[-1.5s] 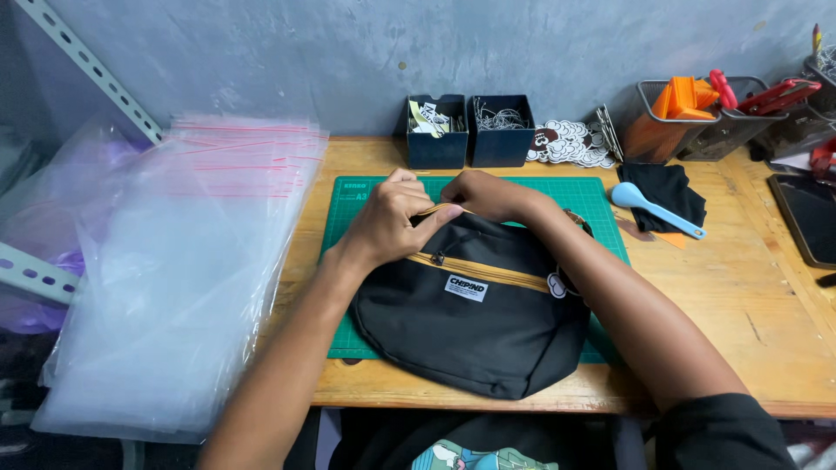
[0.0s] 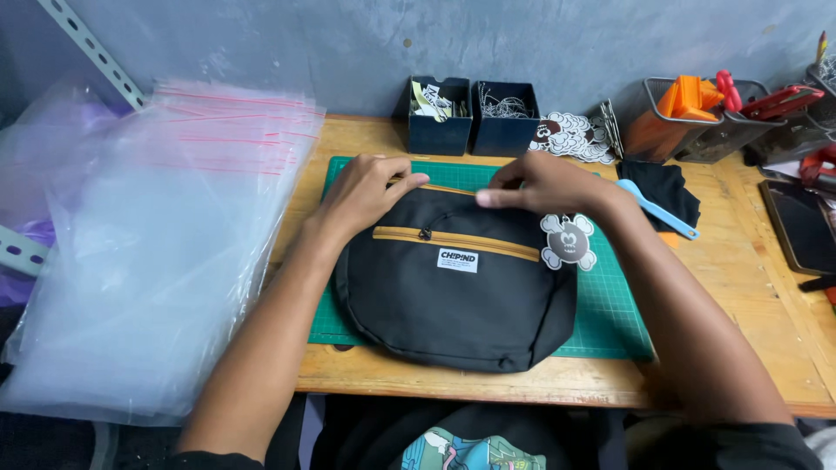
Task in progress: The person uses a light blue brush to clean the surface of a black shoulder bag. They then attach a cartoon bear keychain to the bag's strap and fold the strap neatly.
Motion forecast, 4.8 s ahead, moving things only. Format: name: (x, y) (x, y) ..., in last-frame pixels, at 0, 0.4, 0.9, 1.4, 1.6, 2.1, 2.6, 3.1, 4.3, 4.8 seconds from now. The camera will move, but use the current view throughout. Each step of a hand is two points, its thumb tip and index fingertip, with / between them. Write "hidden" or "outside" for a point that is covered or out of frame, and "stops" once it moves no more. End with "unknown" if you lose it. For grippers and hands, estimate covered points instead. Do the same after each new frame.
black shoulder bag with tan zippers and bear tag: (457, 277) (446, 268) (450, 279) (452, 282) (452, 282) (458, 264) (477, 231) (479, 233) (478, 233) (484, 236)
left hand: (426, 178)/(398, 191) (417, 171)/(390, 179) (443, 199)/(423, 204) (446, 214)/(429, 212) (441, 219)/(425, 207) (436, 197)/(449, 174) (454, 230)/(456, 187) (455, 243)/(449, 192) (455, 216)/(444, 175) (419, 176)/(416, 153)
right hand: (483, 202)/(490, 204) (494, 204)/(498, 205) (484, 207)/(489, 216) (462, 226)/(455, 201) (459, 224)/(446, 200) (430, 233)/(441, 186) (451, 220)/(458, 191) (448, 238)/(452, 196) (456, 241)/(457, 192) (456, 250)/(459, 198)

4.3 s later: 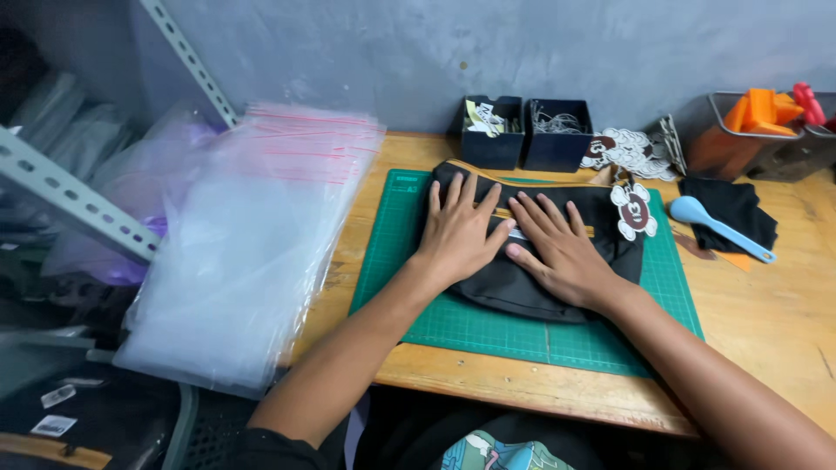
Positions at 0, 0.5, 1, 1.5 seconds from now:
clear plastic bag with red strip: (248, 248) (248, 248) (258, 253) (278, 248)
left hand: (506, 227)/(498, 188) (474, 187)/(472, 167) (312, 198)/(286, 147) (365, 179)/(368, 172)

